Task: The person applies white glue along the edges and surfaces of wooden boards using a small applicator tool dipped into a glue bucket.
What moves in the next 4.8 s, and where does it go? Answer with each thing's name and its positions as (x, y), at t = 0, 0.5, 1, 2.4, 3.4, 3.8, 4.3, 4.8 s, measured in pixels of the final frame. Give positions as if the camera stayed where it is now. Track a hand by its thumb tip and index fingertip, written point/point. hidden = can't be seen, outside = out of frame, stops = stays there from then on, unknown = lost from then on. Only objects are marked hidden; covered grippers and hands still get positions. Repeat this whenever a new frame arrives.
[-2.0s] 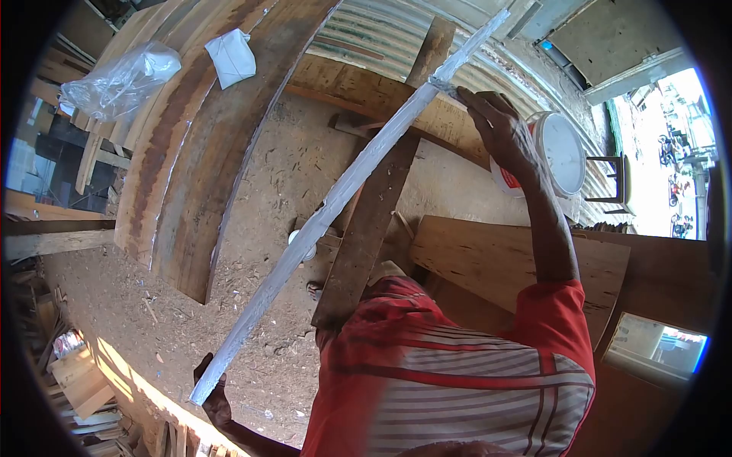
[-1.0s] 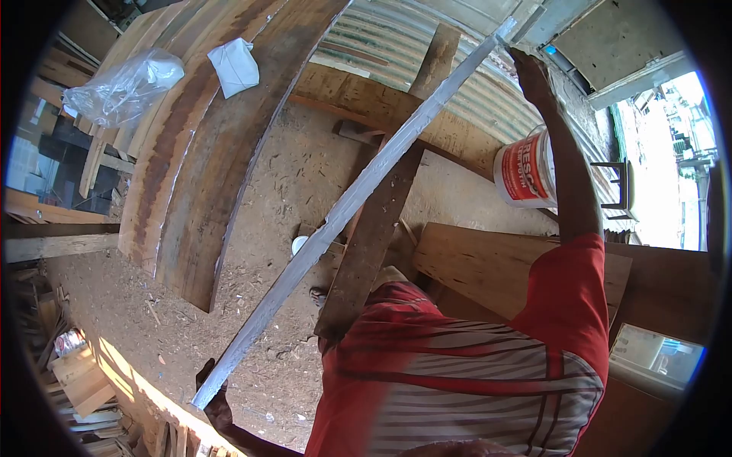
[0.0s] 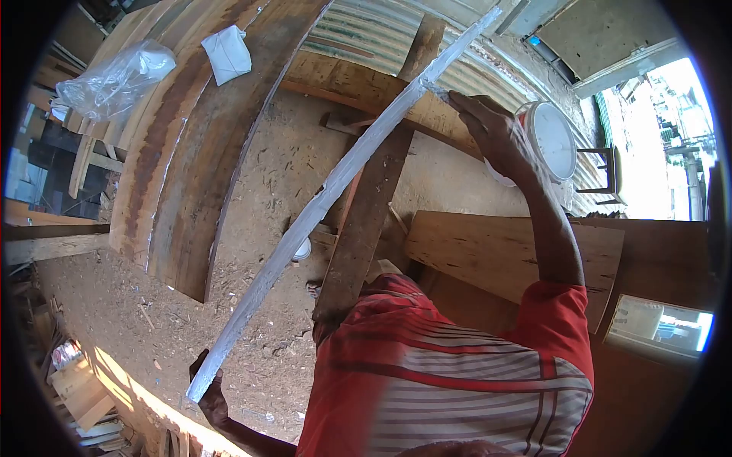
long wooden board with knot holes: (339, 183) (337, 183) (338, 182) (357, 170) (333, 192) (316, 202) (304, 217) (301, 225)
small glue applicator knife: (443, 95) (446, 80) (454, 67) (508, 13) (431, 94) (415, 144) (421, 117) (434, 163)
left hand: (217, 375)/(205, 363) (218, 375)/(205, 363) (216, 374)/(202, 360) (207, 370)/(192, 353) (211, 365)/(198, 350) (212, 373)/(197, 354) (215, 373)/(201, 358) (221, 377)/(205, 364)
right hand: (463, 118)/(452, 96) (467, 108)/(456, 85) (480, 89)/(465, 68) (517, 23)/(508, 14) (453, 121)/(445, 103) (434, 166)/(428, 142) (439, 153)/(429, 131) (419, 177)/(409, 179)

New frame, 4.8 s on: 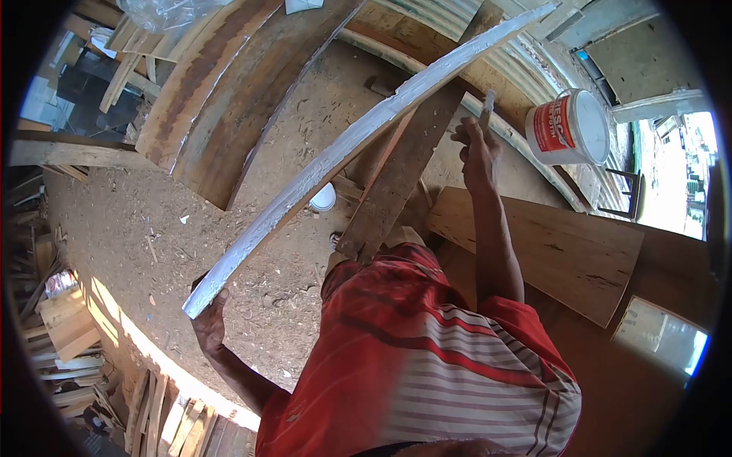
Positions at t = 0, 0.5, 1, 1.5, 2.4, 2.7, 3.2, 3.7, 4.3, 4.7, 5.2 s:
long wooden board with knot holes: (347, 149) (367, 145) (368, 131) (356, 115) (327, 166) (374, 124) (389, 89) (407, 49) (394, 4) outside (357, 20)
small glue applicator knife: (487, 110) (456, 98) (458, 94) (500, 85) (517, 60) (521, 49) (529, 36) (528, 17) (600, 119) (573, 113) (557, 138)
left hand: (223, 295)/(208, 279) (220, 336)/(203, 310) (205, 336)/(193, 313) (162, 343)/(146, 328) (130, 373)/(126, 336) (122, 355)/(134, 304) (137, 365)/(107, 318) (101, 367)/(62, 320) (224, 79)/(162, 87) (272, 24)/(211, 24) (200, 93)/(152, 94)
right hand: (473, 118)/(461, 122) (452, 99)/(438, 99) (444, 95)/(434, 93) (476, 82)/(465, 91) (483, 56)/(474, 75) (493, 45)/(487, 62) (503, 25)/(498, 45) (527, 26)/(517, 40) (606, 124)/(606, 122) (582, 124)/(580, 119) (569, 141)/(560, 142)

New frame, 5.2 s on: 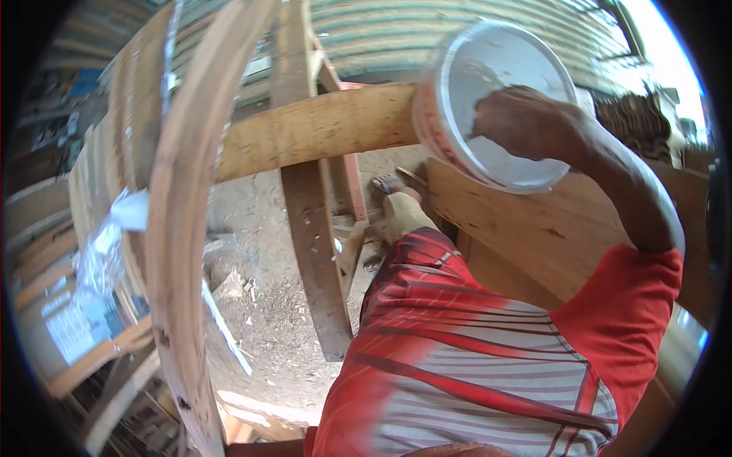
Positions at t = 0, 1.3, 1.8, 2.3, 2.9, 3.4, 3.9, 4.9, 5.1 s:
long wooden board with knot holes: (181, 194) (217, 343) (232, 391) (237, 413) (234, 397) (241, 421) (237, 405) stops
small glue applicator knife: (471, 136) (518, 205) (245, 431) (243, 439) outside (251, 455) outside outside (261, 451)
left hand: (185, 420)/(169, 409) outside outside/(259, 447) outside/(254, 455) outside/(257, 454) outside outside stops
right hand: (494, 128)/(482, 134) (536, 240)/(518, 205) (265, 441)/(257, 428) (275, 442)/(253, 444) outside outside/(257, 455) outside outside outside/(264, 451)

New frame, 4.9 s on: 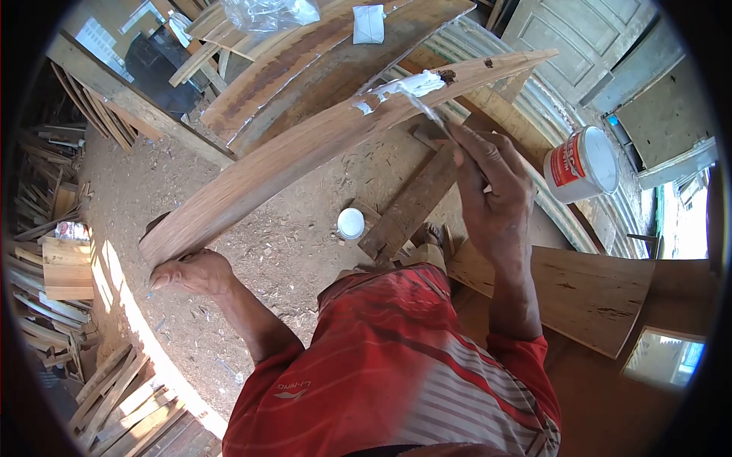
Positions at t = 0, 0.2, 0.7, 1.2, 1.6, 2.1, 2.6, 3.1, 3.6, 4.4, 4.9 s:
long wooden board with knot holes: (347, 126) (344, 126) (342, 126) (334, 128) (327, 131) (329, 132) (301, 143) (305, 148) (303, 150) (332, 137) (314, 140)
small glue applicator knife: (432, 118) (417, 129) (412, 123) (405, 124) (376, 135) (392, 116) (422, 106) (263, 210) (313, 177) (425, 121) (366, 148)
left hand: (153, 281)/(161, 247) (155, 274)/(163, 250) (176, 245)/(154, 252) (156, 270)/(162, 230) (156, 265)/(162, 224) (183, 222)/(169, 222) (159, 269)/(170, 217) (164, 273)/(172, 222) (160, 279)/(171, 224) (172, 269)/(173, 228) (160, 278)/(172, 225)
right hand: (468, 155)/(459, 124) (455, 145)/(444, 125) (440, 183)/(421, 139) (441, 171)/(428, 133) (426, 174)/(411, 139) (425, 156)/(417, 123) (442, 155)/(433, 124) (333, 243)/(297, 205) (356, 229)/(326, 189) (443, 161)/(439, 136) (403, 192)/(396, 158)

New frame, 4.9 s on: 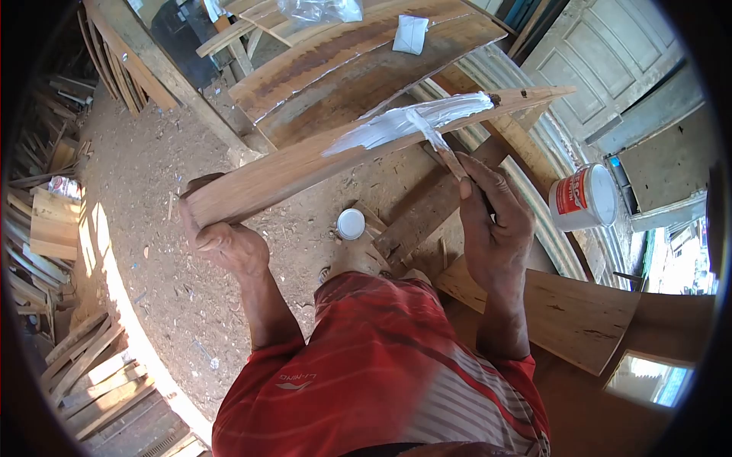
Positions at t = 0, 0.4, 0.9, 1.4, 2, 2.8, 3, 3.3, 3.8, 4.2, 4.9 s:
long wooden board with knot holes: (389, 129) (316, 133) (253, 176) (357, 129) (383, 161) (368, 150) (367, 147) (365, 145) (368, 157) (346, 171) (325, 178)
small glue applicator knife: (439, 146) (356, 194) (259, 158) (470, 122) (458, 157) (419, 160) (440, 139) (440, 128) (305, 220) (421, 159) (353, 204)
left hand: (202, 236)/(210, 185) (199, 231)/(217, 162) (264, 206)/(229, 152) (271, 206)/(252, 172) (294, 247)/(265, 210) (287, 233)/(263, 199) (284, 229)/(262, 194) (283, 227)/(261, 193) (288, 236)/(266, 201) (277, 230)/(264, 194) (258, 227)/(263, 193)
right hand: (464, 190)/(464, 160) (357, 221)/(342, 151) (286, 174)/(263, 114) (451, 156)/(465, 130) (467, 200)/(468, 164) (433, 199)/(437, 167) (446, 177)/(453, 150) (451, 166)/(455, 143) (343, 252)/(334, 215) (443, 189)/(450, 173) (376, 216)/(394, 214)

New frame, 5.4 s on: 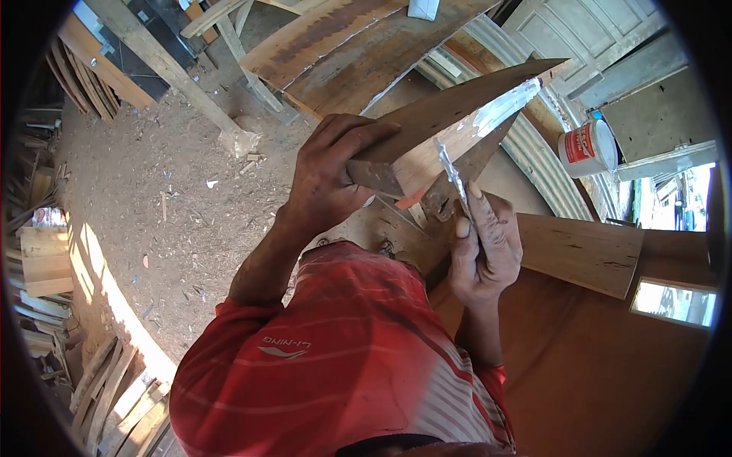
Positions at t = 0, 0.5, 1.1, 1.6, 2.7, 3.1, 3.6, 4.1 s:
long wooden board with knot holes: (452, 120) (454, 123) (458, 111) (468, 114) (472, 118) (466, 116) (468, 114) (461, 116)
small glue applicator knife: (456, 183) (442, 201) (531, 136) (542, 99) (537, 102) (542, 108) (498, 133) (501, 126)
left hand: (376, 172)/(391, 127) (379, 172)/(388, 128) (379, 165)/(372, 130) (387, 181)/(376, 138) (395, 185)/(386, 144) (391, 187)/(379, 146) (391, 189)/(382, 145) (390, 183)/(377, 143)
right hand: (462, 218)/(471, 184) (463, 245)/(465, 212) (523, 175)/(533, 148) (545, 122)/(548, 108) (543, 131)/(542, 111) (546, 138)/(545, 116) (522, 160)/(523, 132) (522, 157)/(519, 130)

